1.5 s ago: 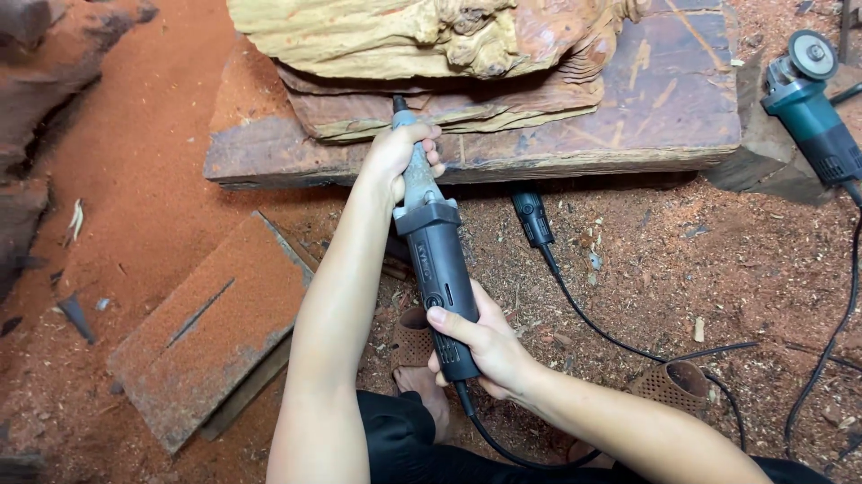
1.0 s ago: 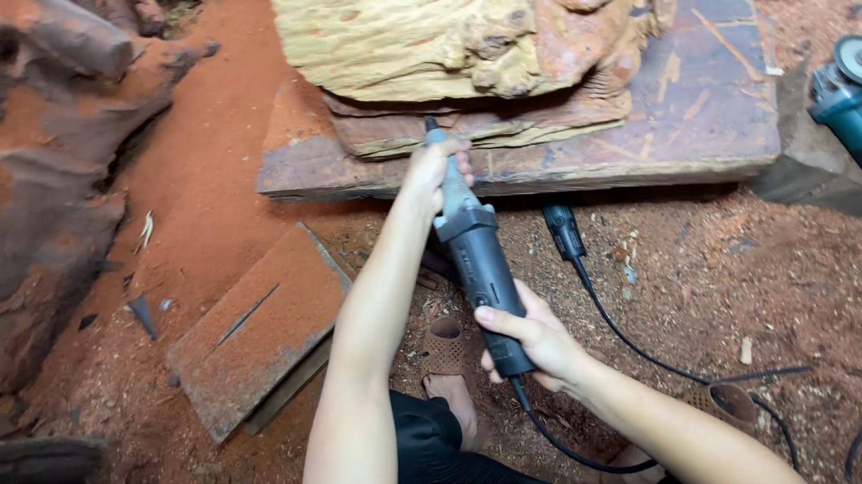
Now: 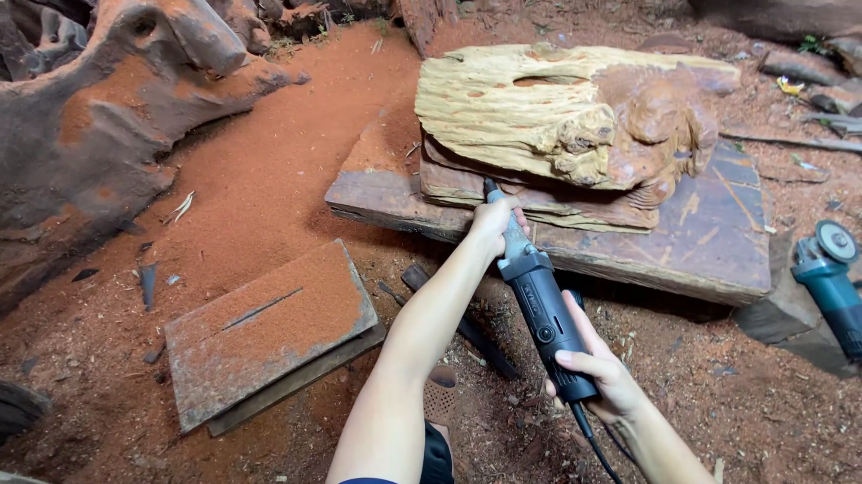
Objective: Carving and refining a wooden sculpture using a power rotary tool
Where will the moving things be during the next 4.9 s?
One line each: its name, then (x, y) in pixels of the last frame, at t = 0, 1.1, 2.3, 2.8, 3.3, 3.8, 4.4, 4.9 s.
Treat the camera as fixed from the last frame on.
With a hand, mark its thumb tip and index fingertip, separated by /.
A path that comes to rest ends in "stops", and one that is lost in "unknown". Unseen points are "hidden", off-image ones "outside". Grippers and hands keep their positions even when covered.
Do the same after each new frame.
black and silver rotary die grinder: (532, 284) (531, 291) (535, 285) (542, 279) (548, 280) (519, 288) (477, 287) (485, 288)
right hand: (556, 357)/(564, 292) (550, 364)/(566, 294) (553, 359)/(563, 291) (565, 351)/(571, 289) (573, 355)/(574, 288) (523, 363)/(545, 297) (455, 349)/(509, 301) (469, 353)/(519, 302)

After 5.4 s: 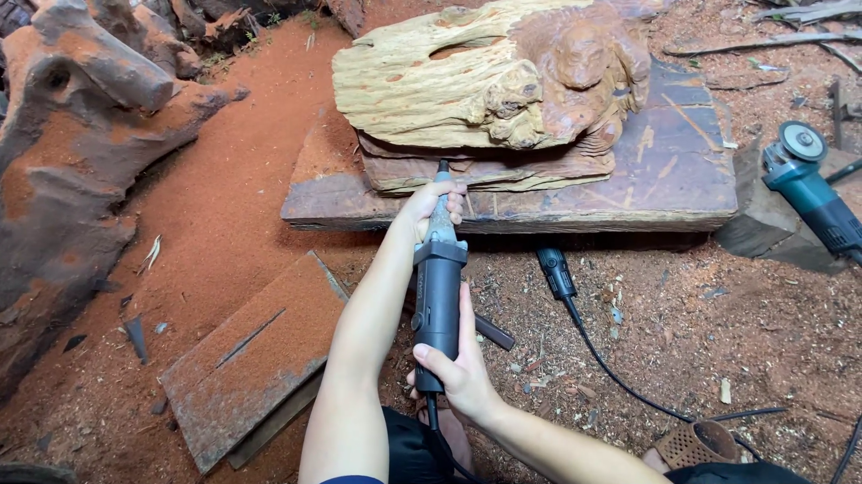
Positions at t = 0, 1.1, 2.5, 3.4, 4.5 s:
black and silver rotary die grinder: (439, 274) (443, 273) (503, 256) (519, 249) (513, 248)
left hand: (464, 189)/(460, 188) (464, 189)/(456, 190) (486, 174)/(478, 180) (484, 172)/(477, 177) (478, 171)/(480, 179)
right hand: (417, 349)/(468, 286) (428, 346)/(476, 281) (528, 336)/(535, 263) (571, 323)/(557, 250) (558, 328)/(542, 252)

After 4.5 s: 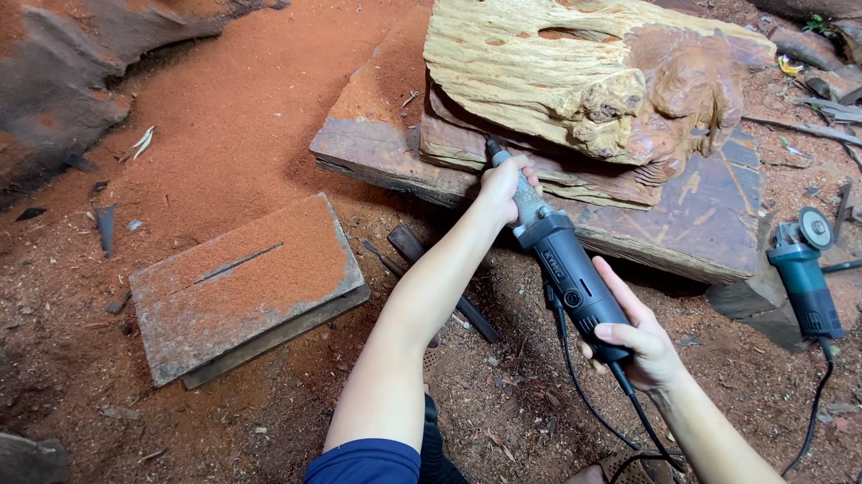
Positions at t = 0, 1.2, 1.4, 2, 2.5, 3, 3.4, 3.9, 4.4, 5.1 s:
black and silver rotary die grinder: (554, 246) (548, 267) (547, 267) (535, 268) (527, 268) (520, 267) (508, 264) (505, 259) (513, 264) (533, 251)
left hand: (531, 161)/(531, 170) (542, 180)/(537, 183) (542, 182)/(535, 185) (535, 182)/(523, 186) (529, 182)/(517, 185) (523, 181)/(514, 183) (517, 178)/(506, 182) (517, 176)/(506, 180) (521, 180)/(511, 182) (524, 164)/(518, 169)
right hand: (597, 333)/(594, 258) (574, 358)/(587, 286) (570, 360)/(586, 286) (549, 361)/(571, 288) (541, 361)/(562, 288) (533, 360)/(556, 286) (512, 356)/(541, 282) (500, 355)/(538, 280) (515, 358)/(549, 282) (553, 341)/(570, 262)

